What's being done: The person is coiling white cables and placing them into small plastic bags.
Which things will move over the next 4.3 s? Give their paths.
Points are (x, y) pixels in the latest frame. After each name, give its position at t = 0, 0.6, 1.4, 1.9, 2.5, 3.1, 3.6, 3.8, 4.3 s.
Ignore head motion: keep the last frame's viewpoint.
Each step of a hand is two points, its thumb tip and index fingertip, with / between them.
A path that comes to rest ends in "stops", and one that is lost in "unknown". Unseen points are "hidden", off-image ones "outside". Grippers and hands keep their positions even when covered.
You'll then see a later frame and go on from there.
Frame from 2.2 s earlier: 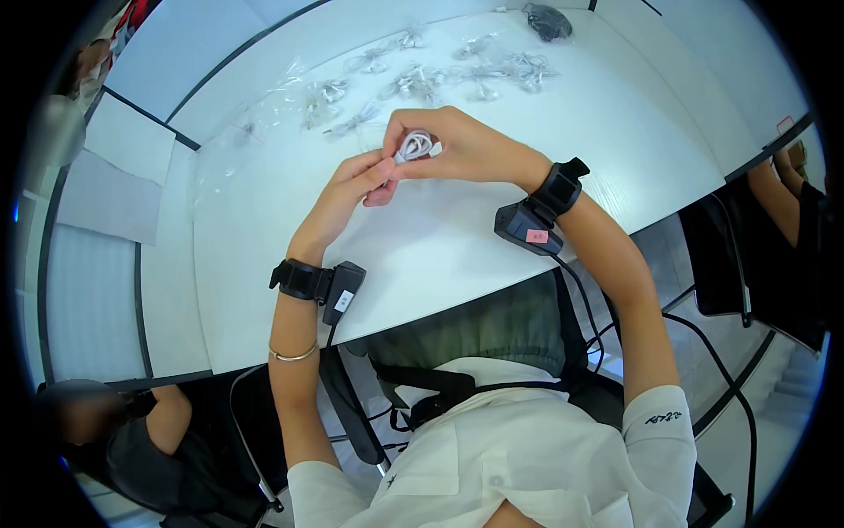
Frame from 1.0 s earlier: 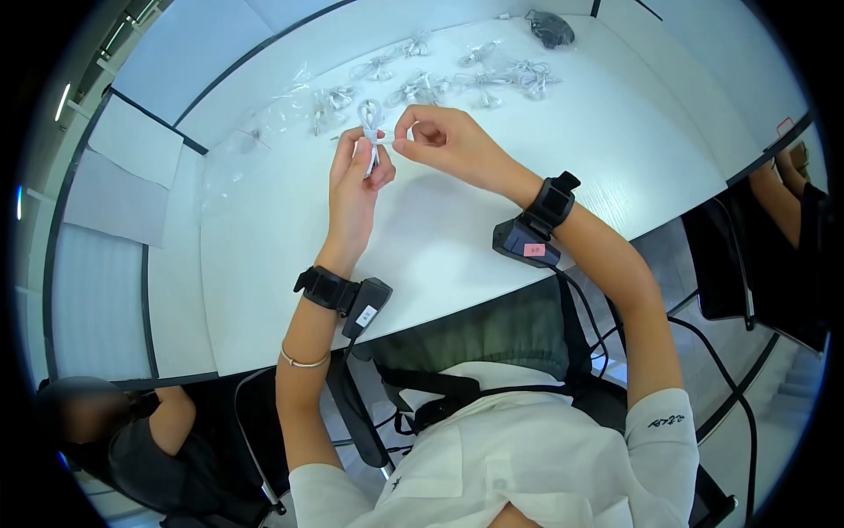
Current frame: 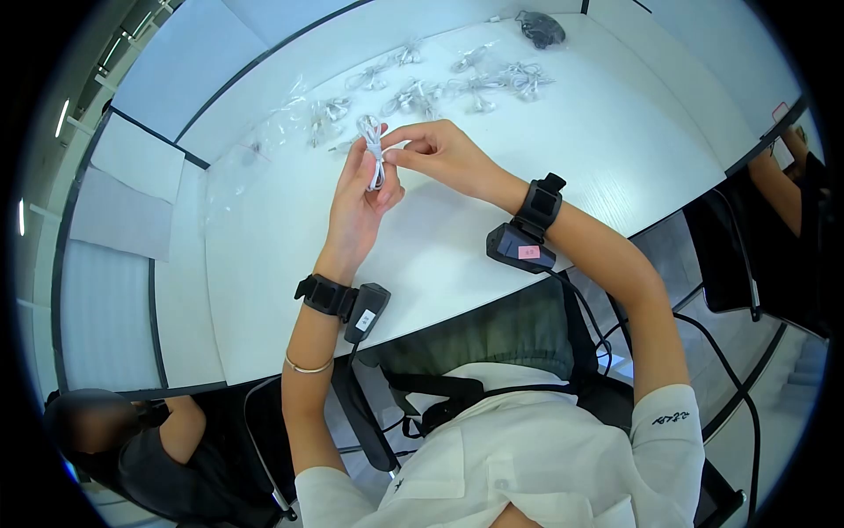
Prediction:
left hand: (367, 150)/(391, 131) (367, 151)/(373, 143) (364, 152)/(376, 140) (371, 153)/(377, 142) (374, 156)/(384, 138) (377, 159)/(385, 143) (384, 163)/(386, 149) (378, 160)/(380, 150) (367, 157)/(370, 148)
right hand: (392, 156)/(383, 156) (392, 160)/(398, 158) (394, 156)/(398, 157) (395, 156)/(398, 155) (406, 150)/(403, 151) (400, 156)/(404, 148) (402, 157)/(407, 149) (399, 161)/(404, 153) (399, 155)/(399, 154)

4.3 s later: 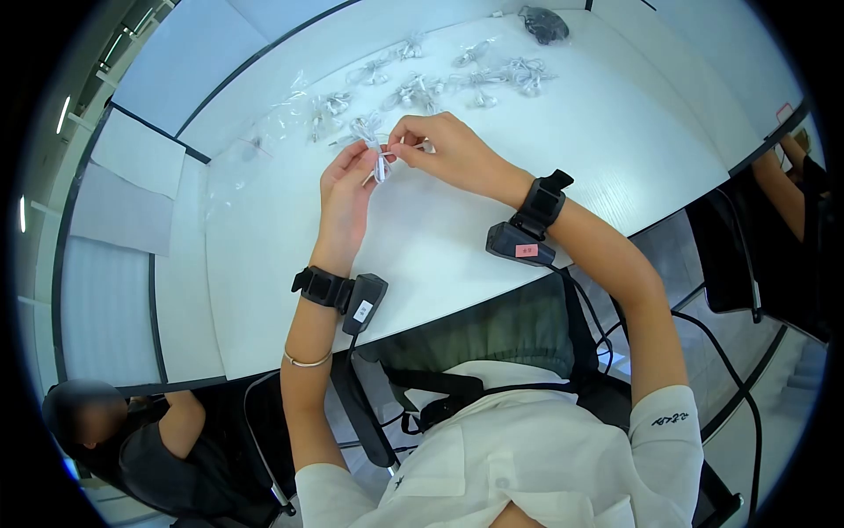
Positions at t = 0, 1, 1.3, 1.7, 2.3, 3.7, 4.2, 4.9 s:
coiled white cable: (377, 150) (362, 153) (355, 153) (353, 144) (374, 144) (365, 151) (369, 152) (401, 182)
left hand: (369, 151)/(372, 142) (360, 148)/(365, 145) (359, 146)/(368, 147) (352, 145)/(365, 137) (378, 149)/(388, 140) (367, 152)/(362, 144) (363, 139)/(370, 146) (410, 180)/(408, 175)
right hand: (401, 149)/(402, 148) (399, 156)/(394, 150) (402, 151)/(396, 148) (405, 139)/(397, 137) (392, 160)/(399, 166) (385, 166)/(390, 174) (389, 158)/(387, 170) (397, 165)/(403, 166)

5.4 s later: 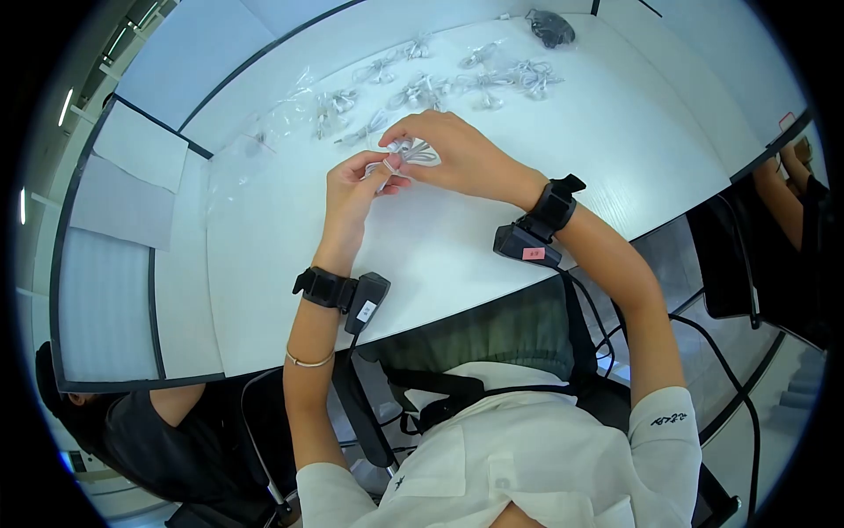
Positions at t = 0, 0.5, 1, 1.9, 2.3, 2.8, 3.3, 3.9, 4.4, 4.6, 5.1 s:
coiled white cable: (398, 158) (397, 166) (405, 168) (394, 155) (380, 160) (385, 161) (392, 160) (396, 156) (386, 155) (390, 152) (393, 156)
left hand: (393, 162)/(398, 160) (404, 164)/(404, 158) (407, 170)/(408, 163) (394, 158)/(394, 159) (380, 154)/(381, 154) (383, 158)/(383, 157) (392, 156)/(390, 158) (397, 158)/(394, 157) (384, 154)/(386, 151) (386, 154)/(388, 150) (397, 158)/(394, 152)
right hand: (404, 165)/(394, 145) (410, 152)/(409, 140) (405, 150)/(406, 150) (409, 150)/(402, 134) (399, 170)/(401, 158) (402, 166)/(405, 161) (408, 164)/(411, 155) (409, 162)/(416, 152) (402, 156)/(403, 148) (407, 131)/(399, 120) (407, 144)/(405, 140)

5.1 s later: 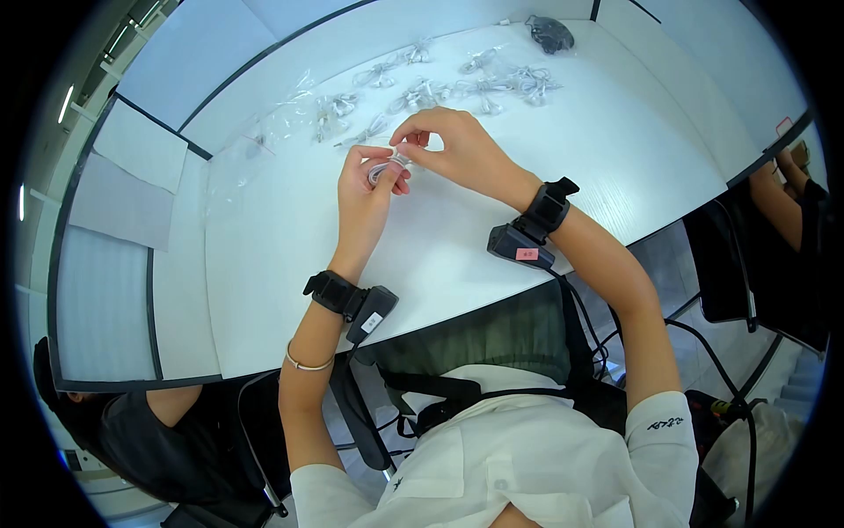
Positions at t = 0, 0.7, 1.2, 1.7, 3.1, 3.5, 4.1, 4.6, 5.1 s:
coiled white cable: (394, 161) (388, 165) (386, 161) (388, 164) (379, 169) (376, 169) (378, 157) stops
left hand: (397, 163)/(395, 157) (394, 160)/(387, 163) (384, 158)/(377, 163) (387, 156)/(384, 162) (389, 158)/(393, 149) (388, 160)/(395, 153) (382, 154)/(387, 144) (387, 157)/(392, 147) (390, 159)/(393, 151)
right hand: (408, 150)/(406, 146) (397, 157)/(409, 153) (400, 169)/(394, 150) (405, 161)/(402, 154) (403, 168)/(398, 156) (401, 170)/(391, 158) (400, 156)/(405, 149) (404, 163)/(408, 153) (406, 164)/(411, 154)

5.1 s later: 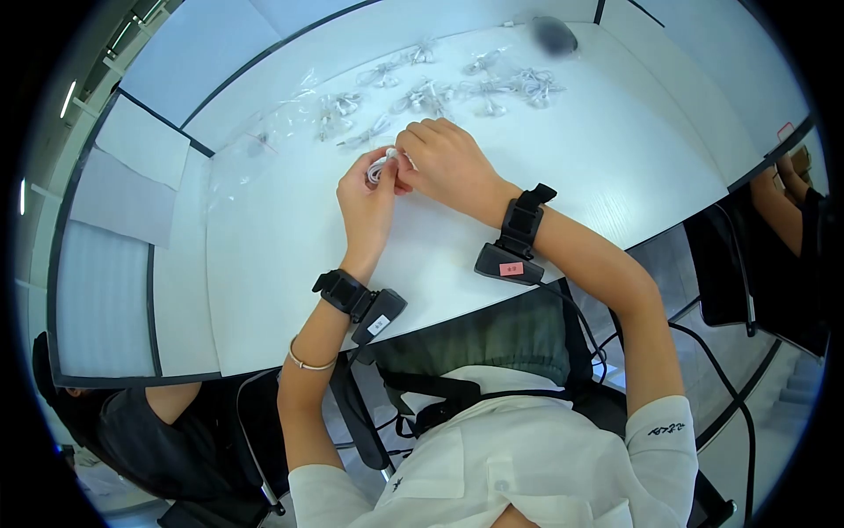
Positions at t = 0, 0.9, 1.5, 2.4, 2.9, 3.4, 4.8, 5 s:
right hand: (408, 164)/(414, 154) (401, 156)/(411, 148) (401, 148)/(407, 145) (405, 155)/(403, 145) (408, 152)/(403, 141) (407, 149)/(403, 148) stops

